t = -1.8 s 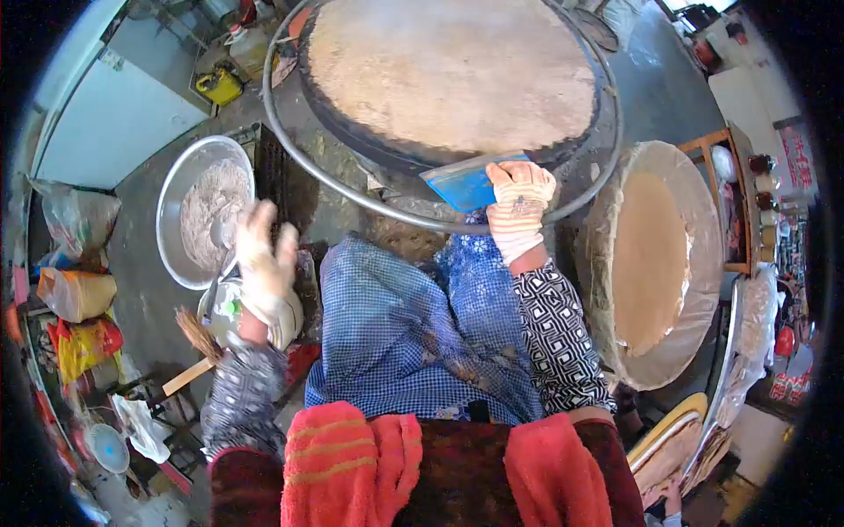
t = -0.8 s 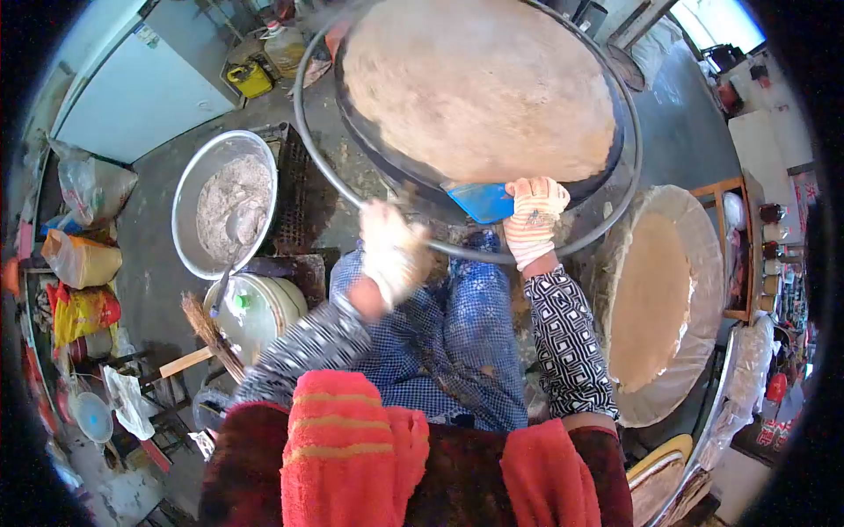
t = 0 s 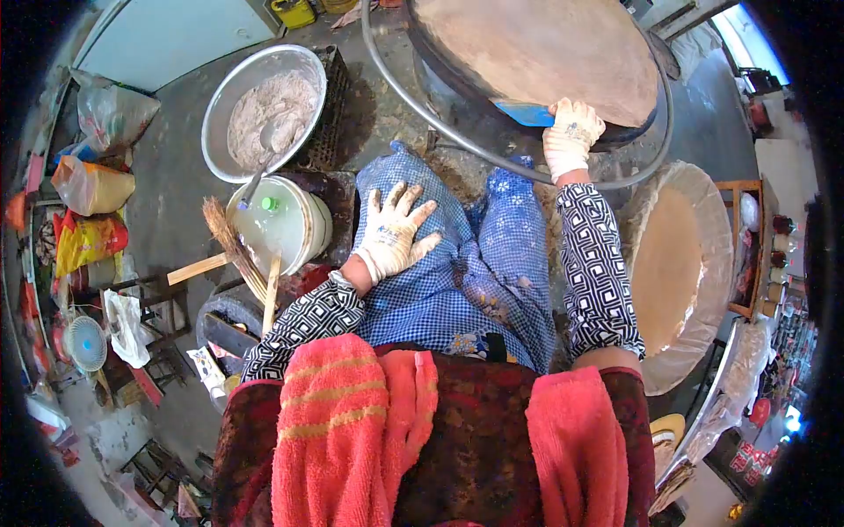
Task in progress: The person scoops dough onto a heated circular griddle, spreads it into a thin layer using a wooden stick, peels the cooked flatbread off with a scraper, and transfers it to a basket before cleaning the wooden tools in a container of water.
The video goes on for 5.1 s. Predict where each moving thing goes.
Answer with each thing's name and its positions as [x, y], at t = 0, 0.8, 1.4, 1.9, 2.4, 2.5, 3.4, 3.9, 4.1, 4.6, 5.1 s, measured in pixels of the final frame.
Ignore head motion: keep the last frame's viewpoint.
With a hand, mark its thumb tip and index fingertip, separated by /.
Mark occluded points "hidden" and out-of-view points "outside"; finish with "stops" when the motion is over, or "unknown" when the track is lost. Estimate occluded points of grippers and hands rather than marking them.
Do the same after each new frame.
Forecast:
blue scraper: [530, 115] [519, 91] [490, 61] [480, 57] [483, 48] [476, 47] [485, 15] [493, 2] outside [582, 131] [625, 283]
large thin flatbread: [541, 55] [538, 24] [525, 5] [548, 13] [575, 24] [590, 41] [590, 28] outside [567, 0] [552, 3] [552, 42]
round rotating griddle with metal ring: [530, 69] [530, 69] [530, 69] [539, 47] [537, 55] stops
left hand: [435, 241]/[431, 204] [439, 236]/[434, 202] [324, 45]/[319, 23] [462, 185]/[448, 169] [465, 222]/[468, 193] [375, 150]/[369, 123] [538, 290]/[546, 265] [451, 240]/[445, 204] [453, 239]/[446, 204] [451, 237]/[446, 205] [445, 228]/[444, 195]
right hand: [554, 111]/[554, 110] [550, 98]/[547, 89] [524, 76]/[513, 63] [513, 71]/[506, 57] [511, 68]/[507, 57] [510, 66]/[509, 69] [506, 40]/[506, 41] [514, 19]/[514, 17] [513, 12]/[514, 12] [567, 25]/[571, 21] [619, 309]/[632, 296]

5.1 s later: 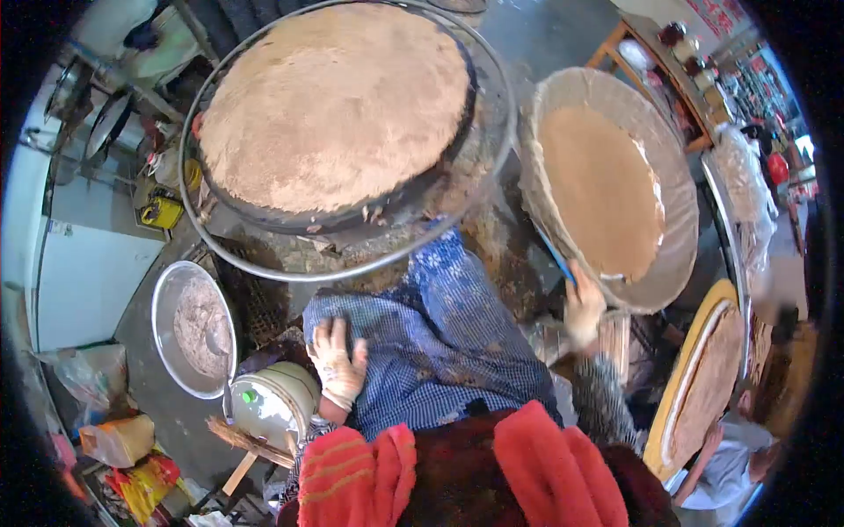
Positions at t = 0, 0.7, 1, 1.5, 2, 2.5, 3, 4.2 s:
blue scraper: [557, 256] [400, 295] [310, 198] [291, 192] [265, 116] [529, 287] [630, 355] [641, 351]
large thin flatbread: [336, 108] [336, 108] [336, 108] [308, 74] [325, 69] [353, 100] [354, 97] [663, 128]
left hand: [361, 345]/[339, 322] [311, 276]/[306, 264] [335, 277]/[328, 275] [281, 128]/[274, 123] [276, 87]/[275, 77] [337, 244]/[324, 195] [356, 174]/[320, 149] [273, 265]/[267, 254]
right hand: [569, 283]/[573, 262] [436, 268]/[421, 249] [379, 203]/[366, 189] [382, 204]/[364, 191] [295, 141]/[295, 129] [553, 314]/[548, 294] [607, 350]/[615, 352] [713, 67]/[698, 54]

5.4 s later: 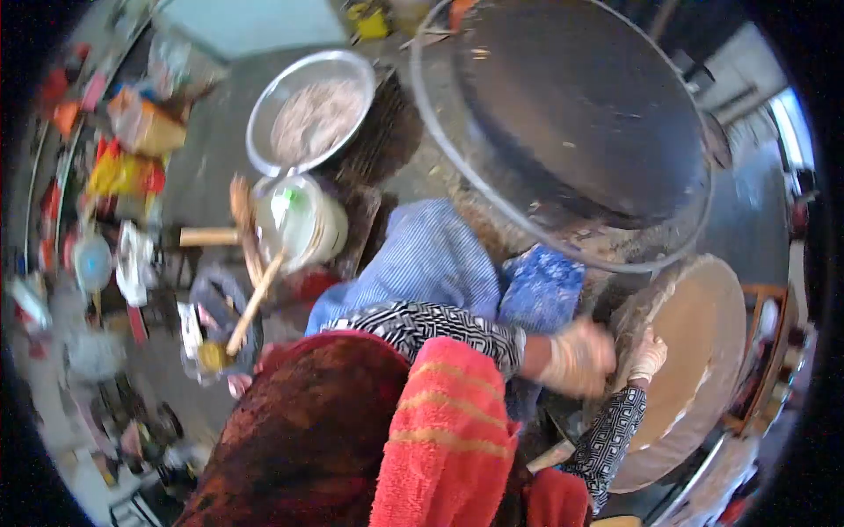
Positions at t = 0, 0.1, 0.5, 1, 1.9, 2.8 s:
large thin flatbread: [686, 353] [656, 360] stops
broad flat wooden stick: [256, 303] [256, 303] [246, 290] [303, 288] [303, 297] [282, 267]
left hand: [592, 386]/[594, 367] [536, 450]/[555, 428] [243, 321]/[235, 307] [301, 330]/[295, 306] [311, 344]/[318, 325] [298, 364]/[312, 344]
right hand: [648, 329]/[651, 341] [662, 310]/[671, 322] [309, 277]/[311, 275] [298, 286]/[303, 288] [274, 288]/[272, 267] [242, 312]/[260, 310]

